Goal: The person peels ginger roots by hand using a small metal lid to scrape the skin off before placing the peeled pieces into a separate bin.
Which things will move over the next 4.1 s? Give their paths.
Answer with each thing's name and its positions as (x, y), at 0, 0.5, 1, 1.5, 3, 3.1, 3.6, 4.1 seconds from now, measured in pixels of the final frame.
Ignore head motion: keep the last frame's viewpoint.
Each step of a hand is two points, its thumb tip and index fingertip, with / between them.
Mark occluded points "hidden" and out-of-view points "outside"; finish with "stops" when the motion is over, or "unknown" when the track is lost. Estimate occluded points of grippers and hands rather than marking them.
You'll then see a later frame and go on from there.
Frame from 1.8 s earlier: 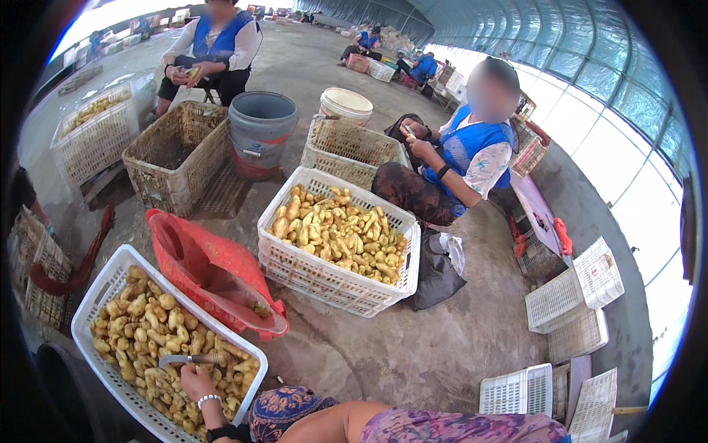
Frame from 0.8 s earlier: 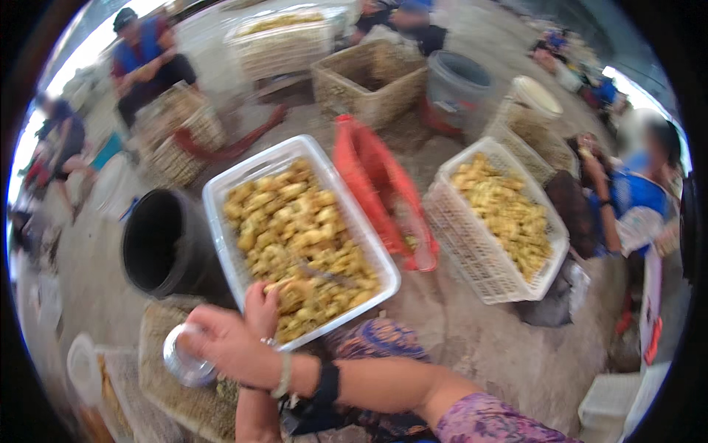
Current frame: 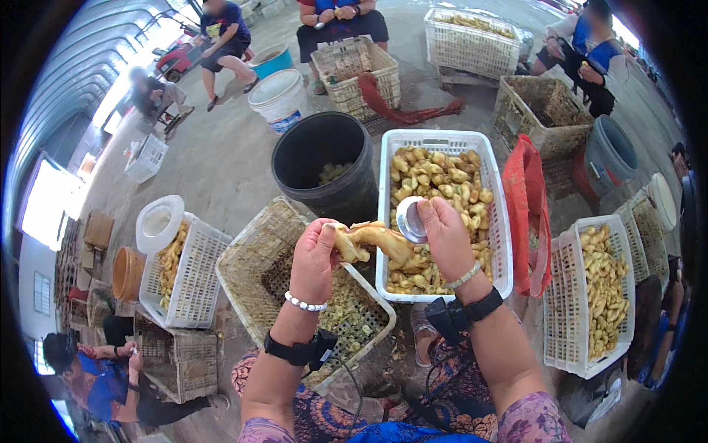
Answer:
knobby ginger root: (371, 239) (317, 245) (259, 291) (280, 320) (302, 327) (303, 322) (297, 333) (297, 323)
small round metal lid: (413, 219) (353, 249) (312, 268) (278, 297) (295, 297) (296, 278) (294, 302) (296, 299)
left hand: (327, 224)/(342, 229) (279, 254)/(303, 239) (269, 292)/(281, 289) (293, 325)/(298, 315) (309, 341)/(306, 327) (308, 342)/(307, 327) (307, 344)/(309, 333) (302, 338)/(296, 324)
right hand: (419, 203)/(419, 220) (361, 229)/(333, 237) (313, 253)/(312, 265) (274, 295)/(280, 287) (290, 294)/(295, 288) (292, 283)/(296, 277) (290, 292)/(295, 288) (292, 287)/(296, 282)

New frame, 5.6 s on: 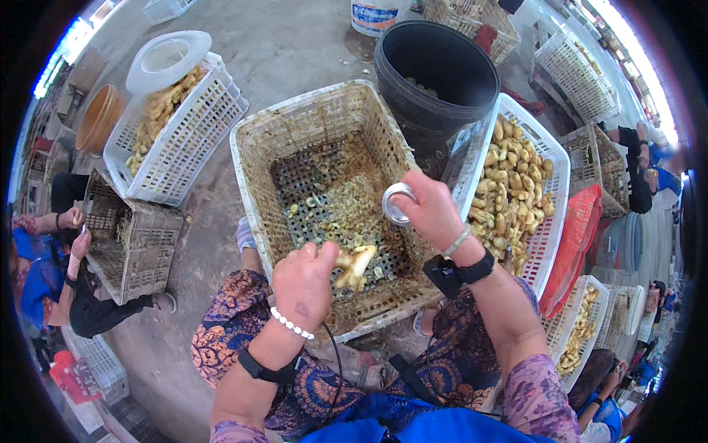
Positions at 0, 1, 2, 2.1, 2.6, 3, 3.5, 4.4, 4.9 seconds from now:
knobby ginger root: (352, 266) (331, 235) (314, 223) (320, 225) (316, 219) (322, 222) (284, 230) (253, 283) (267, 264)
small round metal lid: (399, 204) (393, 216) (372, 224) (368, 210) (356, 227) (371, 210) (362, 265) (326, 347) (380, 287)
left hand: (319, 263)/(327, 257) (332, 252)/(322, 235) (316, 231)/(305, 221) (321, 236)/(309, 223) (316, 231)/(300, 217) (321, 247)/(311, 227) (279, 230)/(277, 211) (253, 302)/(252, 261) (276, 278)/(277, 246)
right hand: (387, 212)/(394, 206) (389, 203)/(390, 206) (368, 213)/(369, 217) (362, 201)/(361, 208) (353, 216)/(355, 220) (368, 201)/(367, 204) (365, 251)/(363, 262) (327, 340)/(327, 341) (388, 267)/(382, 278)

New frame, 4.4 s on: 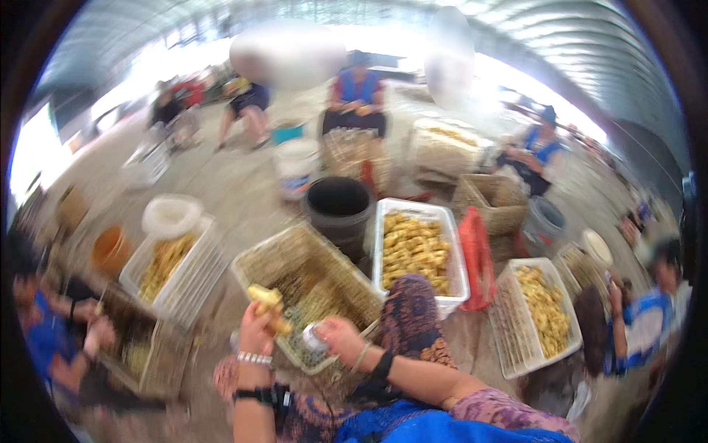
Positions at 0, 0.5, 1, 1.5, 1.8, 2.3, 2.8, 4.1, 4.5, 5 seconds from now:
knobby ginger root: (269, 307) (278, 276) (258, 258) (251, 263) (252, 263) (273, 268) (264, 271) (275, 285) stops
small round metal lid: (315, 337) (320, 266) (315, 283) (297, 276) (300, 273) (297, 266) (306, 263) (311, 236) (296, 247) (299, 250)
left hand: (270, 315)/(266, 297) (282, 278)/(280, 271) (270, 263)/(263, 259) (258, 263)/(253, 263) (257, 262)/(254, 260) (280, 275)/(272, 267) (267, 274)/(260, 264) (267, 269)/(285, 276) (268, 276)/(287, 286) (264, 273)/(277, 280)
right hand: (313, 328)/(315, 334) (319, 256)/(319, 262) (310, 273)/(316, 276) (294, 266)/(300, 267) (296, 268)/(302, 267) (294, 259)/(297, 265) (303, 255)/(307, 261) (305, 235)/(310, 237) (295, 244)/(299, 245) (296, 246)/(297, 250)

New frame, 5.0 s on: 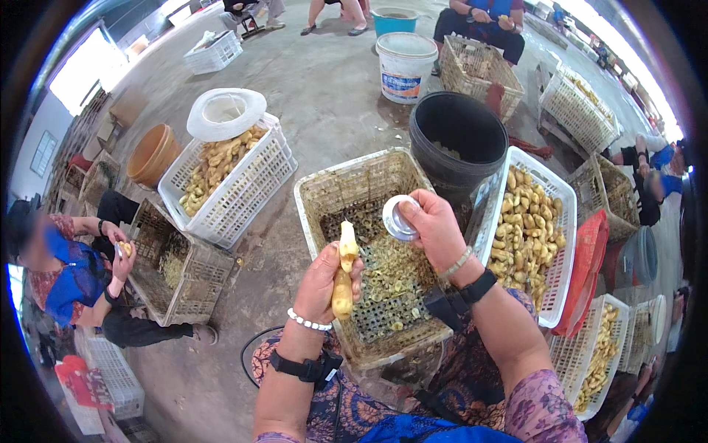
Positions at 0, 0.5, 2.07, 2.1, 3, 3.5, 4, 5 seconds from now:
knobby ginger root: (345, 269) (328, 250) (352, 228) (352, 228) (340, 230) (354, 234) (355, 233) (342, 233)
small round metal lid: (402, 217) (382, 255) (380, 236) (380, 236) (399, 222) (379, 238) (377, 235) (382, 242)
left hand: (334, 244)/(353, 255) (310, 234)/(324, 237) (355, 238)/(343, 221) (355, 237)/(343, 220) (341, 230)/(337, 215) (345, 230)/(345, 216) (347, 230)/(351, 216) (327, 229)/(329, 220)
right hand: (398, 209)/(398, 216) (380, 243)/(388, 241) (381, 222)/(380, 234) (380, 222)/(379, 234) (401, 208)/(397, 219) (382, 221)/(382, 233) (378, 221)/(378, 232) (379, 232)/(382, 244)

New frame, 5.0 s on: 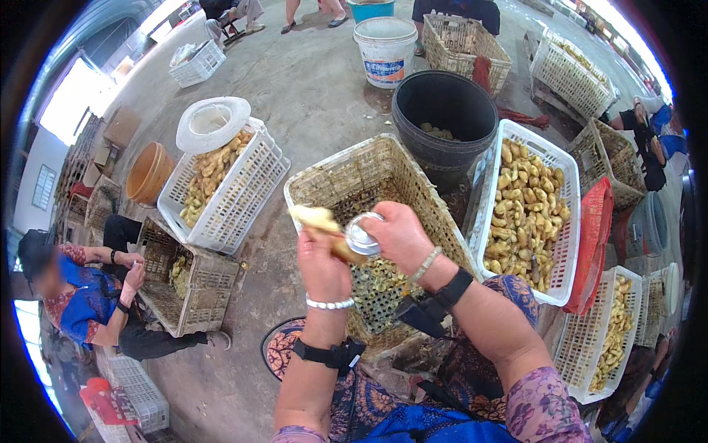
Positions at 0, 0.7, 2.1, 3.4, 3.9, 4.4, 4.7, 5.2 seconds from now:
knobby ginger root: (324, 230) (335, 242) (313, 239) (357, 277) (355, 279) (343, 272) (313, 255) (328, 244)
small round metal lid: (366, 235) (360, 235) (334, 256) (405, 184) (395, 195) (391, 209) (369, 264) (369, 264)
left hand: (309, 228)/(311, 219) (299, 230)/(332, 220) (291, 226)/(320, 233) (333, 238)/(359, 256) (333, 237)/(360, 256) (307, 234)/(347, 245) (282, 237)/(309, 228) (294, 225)/(317, 221)
right hand: (362, 225)/(367, 236) (357, 221)/(359, 232) (332, 246)/(343, 243) (391, 189)/(411, 184) (387, 198)/(407, 197) (385, 199)/(400, 203) (367, 243)/(354, 258) (369, 247)/(363, 239)

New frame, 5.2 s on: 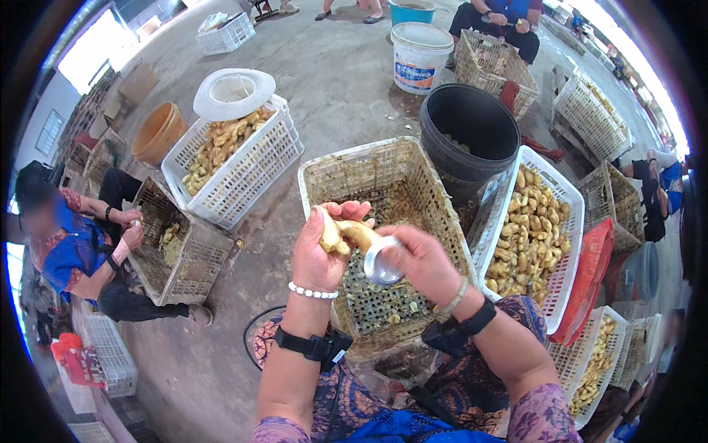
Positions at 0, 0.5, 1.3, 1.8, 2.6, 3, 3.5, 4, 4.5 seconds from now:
knobby ginger root: (346, 234) (355, 243) (350, 249) (351, 246) (340, 238) (357, 219) (360, 236) (373, 256) (347, 255)
small round metal lid: (384, 261) (376, 236) (371, 241) (373, 239) (380, 250) (385, 256) (385, 278) (404, 297) (498, 251)
left hand: (314, 208)/(339, 208) (334, 216)/(357, 220) (323, 215)/(344, 227) (320, 214)/(340, 223) (299, 210)/(324, 216) (337, 218)/(350, 211) (367, 246)/(358, 223) (380, 263)/(372, 250) (338, 242)/(359, 245)
right hand: (387, 244)/(382, 235) (377, 221)/(380, 223) (377, 222)/(378, 227) (371, 231)/(382, 230) (381, 230)/(377, 244) (384, 253)/(386, 243) (383, 283)/(387, 270) (399, 295)/(394, 283) (497, 243)/(502, 244)

